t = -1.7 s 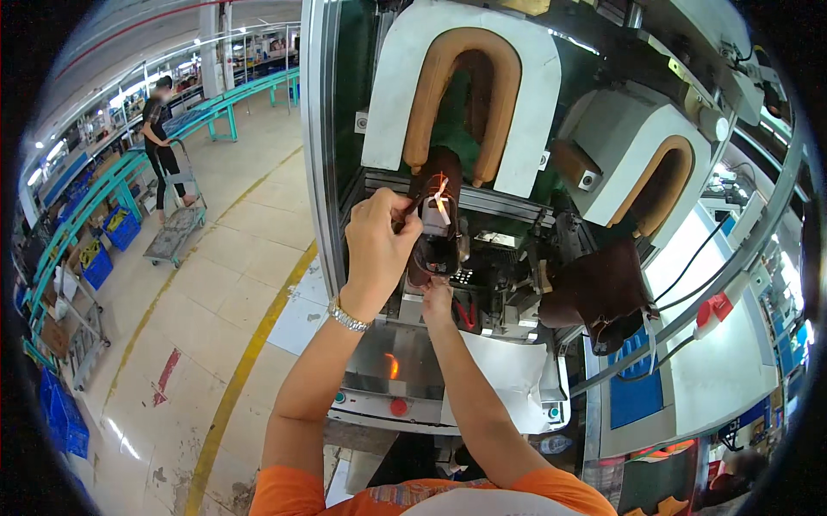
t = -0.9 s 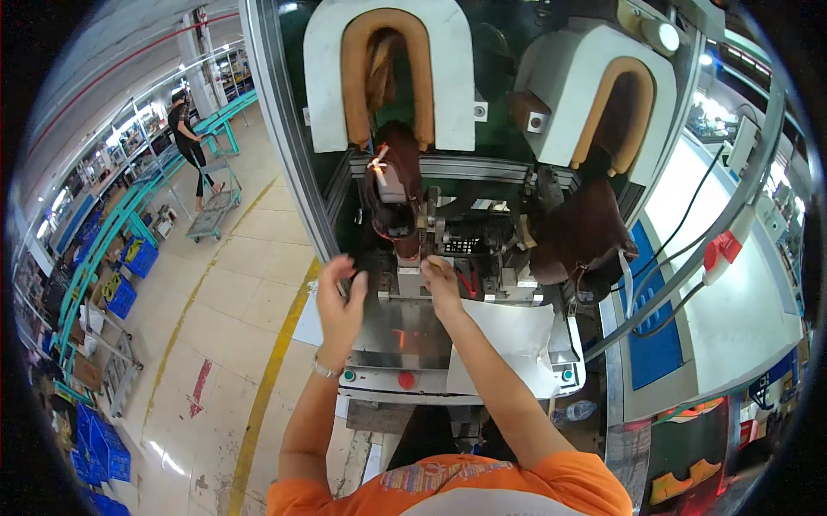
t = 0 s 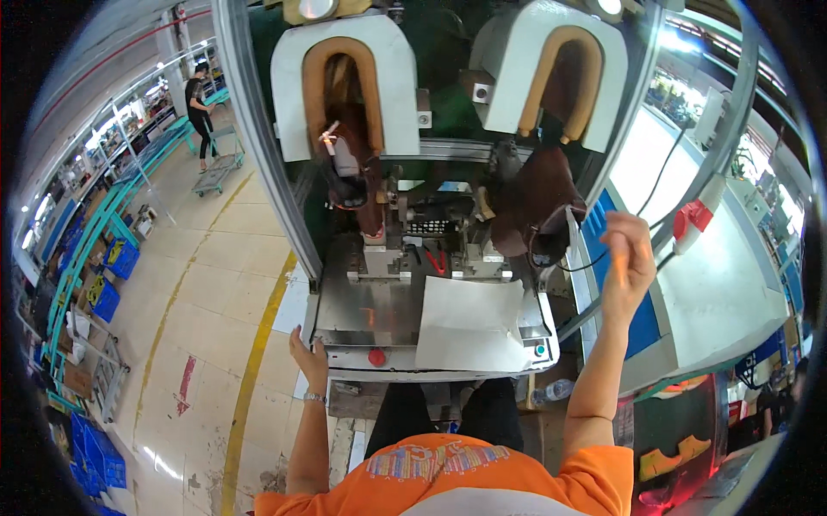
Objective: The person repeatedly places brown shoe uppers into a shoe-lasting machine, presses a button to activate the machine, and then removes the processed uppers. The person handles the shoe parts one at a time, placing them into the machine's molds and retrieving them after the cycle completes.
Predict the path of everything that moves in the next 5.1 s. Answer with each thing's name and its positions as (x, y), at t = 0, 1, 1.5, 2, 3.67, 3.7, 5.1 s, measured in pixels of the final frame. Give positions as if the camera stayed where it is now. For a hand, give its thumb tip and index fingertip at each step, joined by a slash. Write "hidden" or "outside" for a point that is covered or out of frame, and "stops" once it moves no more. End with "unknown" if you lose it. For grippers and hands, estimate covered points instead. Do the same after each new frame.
brown leather boot upper: (538, 204) (529, 366) (546, 362) (648, 440) hidden hidden hidden
left hand: (317, 343)/(297, 328) (552, 405)/(546, 350) (523, 369)/(541, 353) (501, 392)/(501, 390) (384, 346)/(380, 338) stops
right hand: (608, 233)/(609, 226) (572, 330)/(572, 307) (563, 419)/(563, 394) (666, 430)/(669, 433) (544, 346)/(551, 342) (544, 346)/(552, 342) unknown

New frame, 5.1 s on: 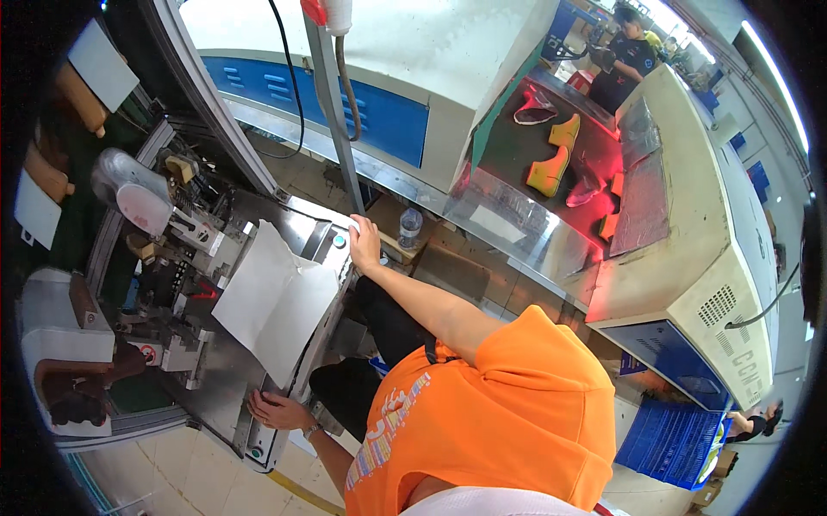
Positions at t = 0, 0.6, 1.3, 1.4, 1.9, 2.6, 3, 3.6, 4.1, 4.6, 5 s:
brown leather boot upper: (584, 183) (584, 183) (584, 183) (584, 183) (597, 196) (585, 186) (606, 199) (451, 232) (271, 421) (215, 374) (195, 362)
left hand: (263, 394)/(255, 392) (263, 394)/(255, 391) (260, 397)/(251, 393) (259, 398)/(250, 395) (250, 399)/(241, 395) (253, 382)/(246, 373) (276, 404)/(273, 396) (378, 300)/(364, 276) (289, 354)/(281, 328) (186, 295)/(207, 284) (175, 290)/(195, 277)

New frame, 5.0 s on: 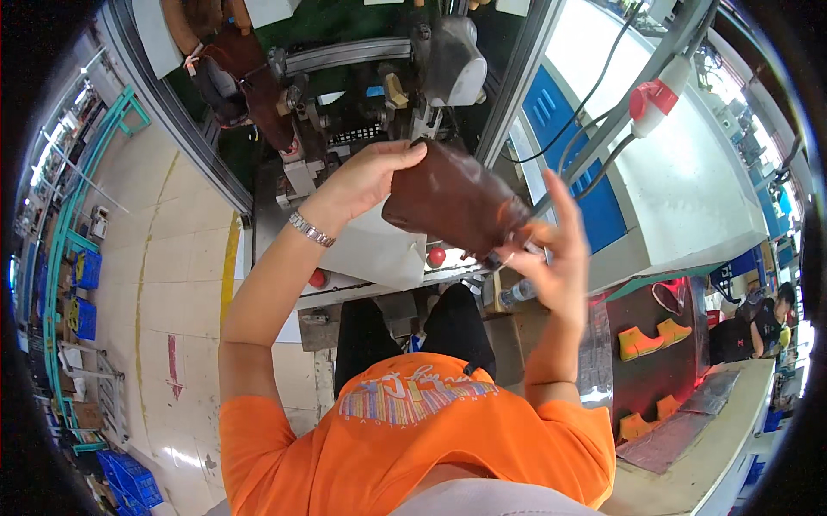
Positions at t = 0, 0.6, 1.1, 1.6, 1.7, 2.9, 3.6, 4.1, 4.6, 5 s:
brown leather boot upper: (452, 200) (443, 294) (469, 277) (450, 185) (457, 186) (477, 246) (483, 234) (476, 232) (484, 223) (500, 258)
left hand: (421, 144)/(437, 156) (396, 244)/(434, 244) (453, 227)/(462, 232) (389, 137)/(411, 139) (397, 148)/(417, 147) (422, 229)/(449, 230) (436, 225)/(455, 218) (443, 225)/(446, 212) (445, 210)/(451, 195) (473, 197)/(479, 178)
right hand: (535, 229)/(568, 170) (492, 245)/(453, 238) (504, 233)/(478, 223) (580, 175)/(541, 168) (573, 193)/(542, 183) (516, 204)/(507, 217) (529, 177)/(522, 196) (522, 196)/(512, 206) (571, 216)/(549, 232) (526, 186)/(492, 175)

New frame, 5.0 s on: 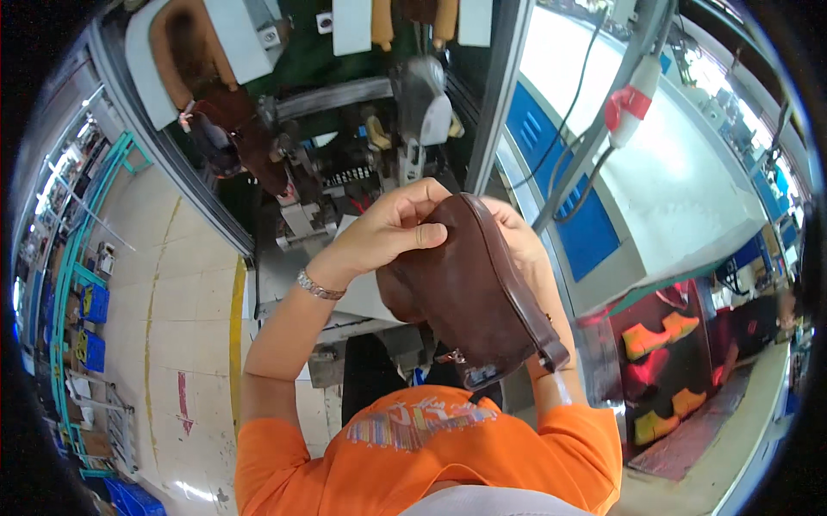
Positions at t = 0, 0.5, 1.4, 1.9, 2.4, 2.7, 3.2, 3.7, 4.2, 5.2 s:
brown leather boot upper: (468, 286) (420, 117) (423, 118) (421, 117) (421, 118) (422, 117) (420, 119) (424, 116) (417, 108) (417, 108)
left hand: (441, 232)/(449, 213) (383, 77)/(385, 77) (384, 144)/(375, 137) (390, 171)/(396, 176) (389, 163)/(390, 169) (392, 160)/(390, 170) (392, 166)/(392, 175) (406, 209)/(397, 197) (282, 307)/(271, 301) (252, 196)/(241, 170)
right hand: (496, 215)/(465, 207) (452, 68)/(450, 69) (441, 180)/(431, 171) (440, 161)/(427, 156) (432, 166)/(434, 163) (419, 175)/(422, 163) (424, 165)/(413, 161) (431, 177)/(423, 173) (486, 271)/(502, 255) (298, 176)/(292, 180)

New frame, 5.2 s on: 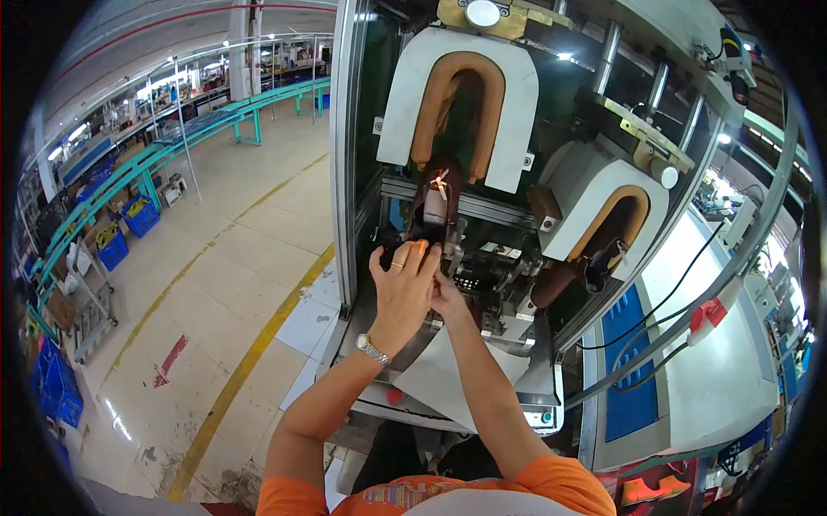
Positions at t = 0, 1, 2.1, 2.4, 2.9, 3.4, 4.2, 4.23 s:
brown leather boot upper: (437, 213) (433, 211) (444, 218) (442, 222) (508, 334) (606, 432) (632, 438) (633, 437)
left hand: (428, 276)/(434, 249) (425, 283)/(437, 252) (416, 227)/(405, 230) (407, 220)/(401, 225) (451, 343)/(451, 330) (556, 410)/(579, 414) (582, 451)/(589, 441) (584, 459)/(592, 443)
right hand: (435, 264)/(429, 264) (436, 267)/(430, 268) (459, 269)/(463, 265) (464, 209)/(476, 193) (557, 274)/(557, 258) (646, 398)/(638, 391) (657, 418)/(654, 411) (658, 418)/(654, 410)

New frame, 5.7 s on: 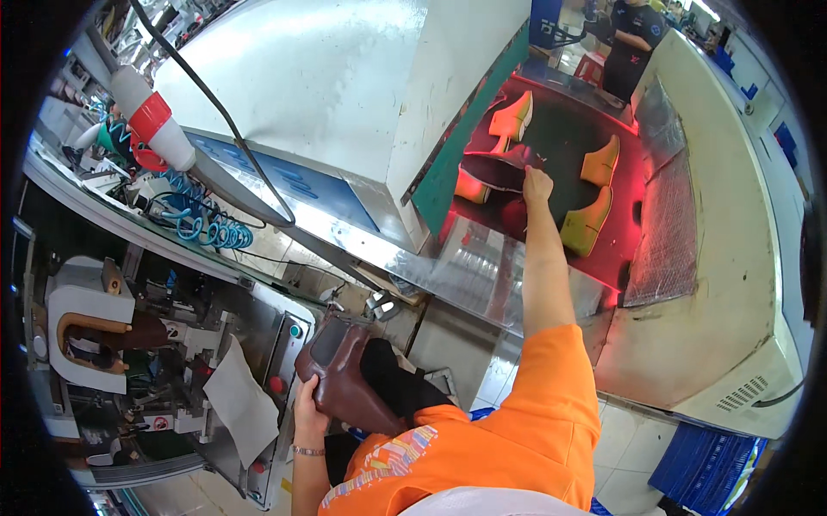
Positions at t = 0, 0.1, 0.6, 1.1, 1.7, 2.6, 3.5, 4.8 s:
brown leather boot upper: (346, 377) (348, 375) (309, 388) (229, 502) outside (447, 307) hidden hidden
brown leather boot upper: (116, 339) (116, 339) (116, 339) (116, 339) (116, 339) (116, 339) (116, 339) (187, 374)
pair of brown boot uppers: (504, 183) (500, 177) (527, 186) (428, 306) (245, 396) stops
left hand: (314, 376)/(316, 364) (316, 374)/(318, 363) (272, 399)/(275, 390) outside/(200, 505) outside (346, 403)/(335, 361) (340, 437)/(335, 412) (219, 415)/(181, 392)
right hand: (530, 171)/(530, 162) (528, 166)/(527, 165) (558, 159)/(557, 162) (419, 246)/(417, 238) (216, 375)/(219, 367) (458, 301)/(457, 281) (471, 168)/(470, 166) (94, 441)/(69, 416)

